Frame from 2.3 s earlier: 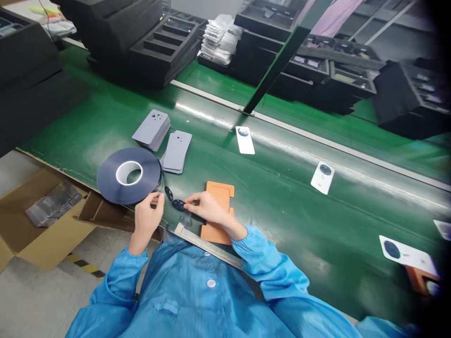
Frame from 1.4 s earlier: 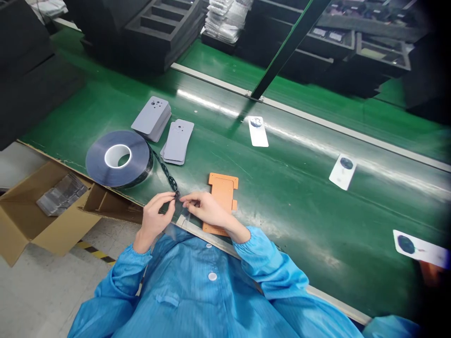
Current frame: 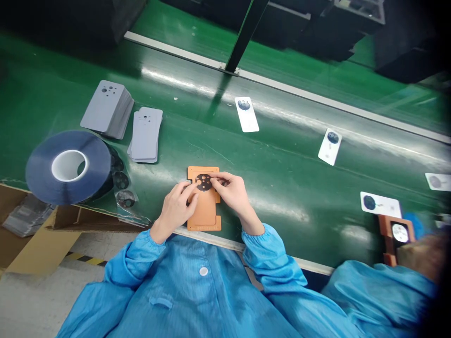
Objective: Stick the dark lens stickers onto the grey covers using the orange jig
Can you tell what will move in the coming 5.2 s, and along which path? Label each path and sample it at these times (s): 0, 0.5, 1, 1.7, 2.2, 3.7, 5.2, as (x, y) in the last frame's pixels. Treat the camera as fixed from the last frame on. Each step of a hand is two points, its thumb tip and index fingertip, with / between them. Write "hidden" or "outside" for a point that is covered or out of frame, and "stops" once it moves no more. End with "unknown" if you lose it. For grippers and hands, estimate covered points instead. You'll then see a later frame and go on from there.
dark round lens sticker: (204, 182) (203, 182) (204, 183) (204, 182) (204, 182) hidden (184, 183)
grey and white phone cover: (147, 133) (147, 133) (147, 133) (147, 133) (147, 133) (203, 198) (184, 200)
left hand: (195, 195)/(198, 185) (196, 195)/(199, 184) (196, 196)/(201, 187) (195, 202)/(200, 186) (153, 163)/(147, 147) (202, 229)/(209, 217) (183, 195)/(183, 199)
right hand: (212, 180)/(208, 177) (212, 180)/(204, 175) (212, 181)/(205, 175) (220, 180)/(213, 174) (223, 181)/(216, 177) (207, 191)/(210, 168) (198, 212)/(192, 202)

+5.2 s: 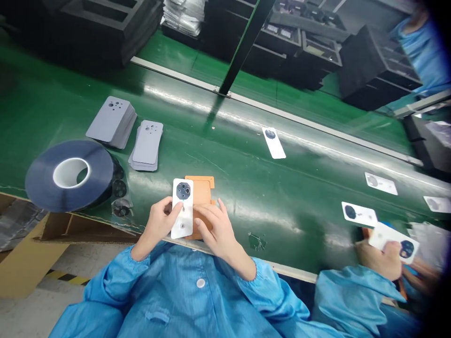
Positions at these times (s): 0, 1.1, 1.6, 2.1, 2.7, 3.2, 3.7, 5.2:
dark round lens sticker: (183, 191) (214, 115) (265, 131) stops
dark round lens sticker: hidden hidden hidden hidden (151, 214) (139, 204) (180, 203) (203, 189)
grey and white phone cover: (183, 207) (210, 124) (265, 139) stops
clear sticker strip on blue roll: (121, 195) hidden hidden (123, 189) (139, 186) (139, 183) (121, 186) (121, 186)
left hand: (182, 202)/(181, 207) (149, 170)/(144, 156) (136, 177)/(137, 174) (128, 209)/(128, 217) (155, 209)/(149, 201) (134, 205)/(136, 204) (172, 197)/(168, 197) (195, 190)/(186, 191)
right hand: (197, 219)/(191, 209) (217, 123)/(215, 121) unknown

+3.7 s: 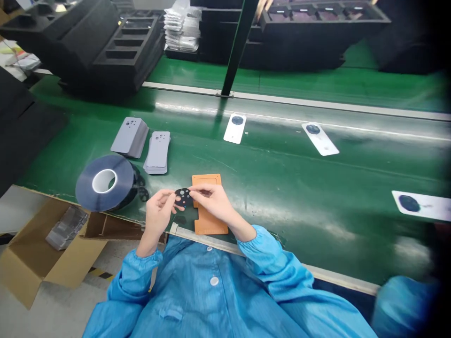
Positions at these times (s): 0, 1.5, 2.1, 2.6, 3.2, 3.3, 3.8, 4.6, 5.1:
dark round lens sticker: (183, 197) (208, 186) (208, 185) (209, 185) (208, 186) (208, 186) (209, 186) (207, 189) (207, 189)
grey and white phone cover: (159, 150) (159, 150) (159, 150) (159, 150) (159, 150) (159, 150) (159, 150) (161, 152) (183, 163)
left hand: (177, 193)/(175, 194) (202, 188)/(194, 190) (202, 188)/(194, 190) (202, 187)/(194, 190) (202, 189)/(193, 190) (202, 189)/(193, 190) (202, 190)/(192, 190) (167, 172)/(165, 161) (175, 189)/(185, 182)
right hand: (189, 193)/(186, 191) (215, 185)/(210, 182) (216, 185)/(211, 182) (216, 185)/(211, 182) (216, 186)/(211, 182) (215, 186)/(210, 183) (217, 185)/(212, 181) (226, 187)/(222, 184) (226, 176)/(218, 169)

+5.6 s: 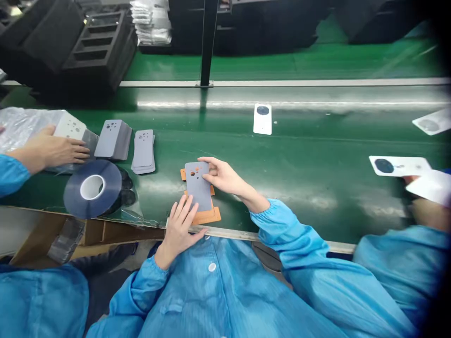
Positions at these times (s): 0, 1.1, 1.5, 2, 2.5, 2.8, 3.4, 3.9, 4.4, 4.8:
dark round lens sticker: hidden hidden hidden (174, 178) (197, 116) (203, 110) (208, 114) stops
dark round lens sticker: hidden hidden hidden hidden hidden hidden (148, 206) (140, 204) (171, 195) (198, 178)
grey and white phone cover: (199, 185) (193, 193) (196, 193) (176, 194) (199, 126) (204, 119) (210, 122) stops
clear sticker strip on blue roll: (128, 192) (128, 192) (128, 192) (128, 192) (128, 192) (128, 192) (145, 194) (142, 187) (135, 189) (135, 189)
left hand: (204, 225)/(199, 203) (205, 222)/(203, 207) (202, 219)/(199, 203) (178, 195)/(180, 197) (153, 186)/(157, 185) (118, 210)/(120, 209) (156, 211)/(159, 215) (139, 207)/(142, 205) (164, 192)/(166, 192) (182, 189)/(185, 187)
right hand: (203, 176)/(196, 160) (190, 200)/(185, 178) (201, 191)/(206, 173) (190, 205)/(187, 192) (209, 134)/(208, 129) (212, 123)/(213, 122) (151, 204)/(154, 210) (159, 203)/(153, 205) (174, 190)/(173, 187) (203, 174)/(203, 172)

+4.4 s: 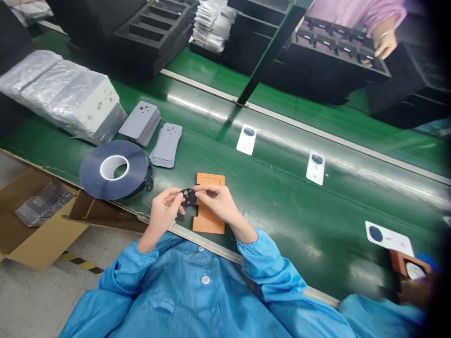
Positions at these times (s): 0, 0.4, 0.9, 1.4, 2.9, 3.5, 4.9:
dark round lens sticker: (188, 197) (216, 189) (213, 187) stops
grey and white phone cover: (167, 144) (167, 144) (167, 144) (167, 144) (167, 144) (167, 144) (191, 162)
left hand: (184, 193)/(182, 193) (198, 195)/(199, 193) (202, 189)/(201, 191) (204, 186)/(200, 192) (204, 188)/(199, 191) (177, 185)/(174, 189) (184, 181)/(186, 184)
right hand: (195, 194)/(191, 190) (223, 187)/(221, 184) (221, 185)/(218, 183) (221, 187)/(217, 183) (221, 188)/(216, 182) (228, 192)/(223, 185) (221, 175)/(216, 168)

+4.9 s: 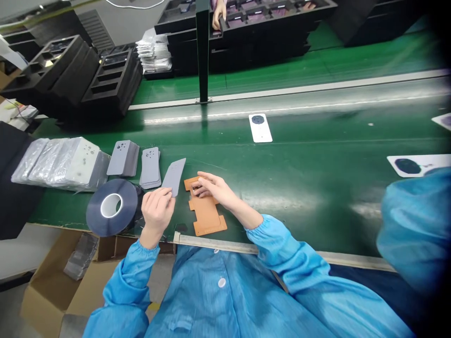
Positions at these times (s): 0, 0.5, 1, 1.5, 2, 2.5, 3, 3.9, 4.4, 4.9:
dark round lens sticker: (198, 189) (198, 189) (198, 189) (198, 189) (198, 189) hidden hidden hidden (177, 192) (203, 131)
grey and white phone cover: (173, 177) (150, 168) (157, 170) (171, 187) (167, 195) (199, 193) (200, 205) (196, 205) (179, 206) (203, 140)
small stack of grey covers: (150, 167) (150, 167) (157, 171) (171, 189) stops
left hand: (167, 196)/(170, 199) (161, 181)/(148, 172) (166, 173)/(150, 160) (178, 191)/(158, 180) (162, 221)/(167, 213) (208, 229)/(208, 216) (207, 235)/(211, 227) (200, 222)/(200, 213) (182, 208)/(181, 200) (136, 219)/(139, 217)
right hand: (196, 179)/(195, 173) (188, 178)/(187, 172) (198, 174)/(194, 169) (201, 181)/(197, 175) (202, 187)/(200, 183) (199, 191)/(200, 165) (204, 201)/(197, 182) (207, 212)/(210, 191) (200, 218)/(197, 204) (213, 146)/(215, 140)

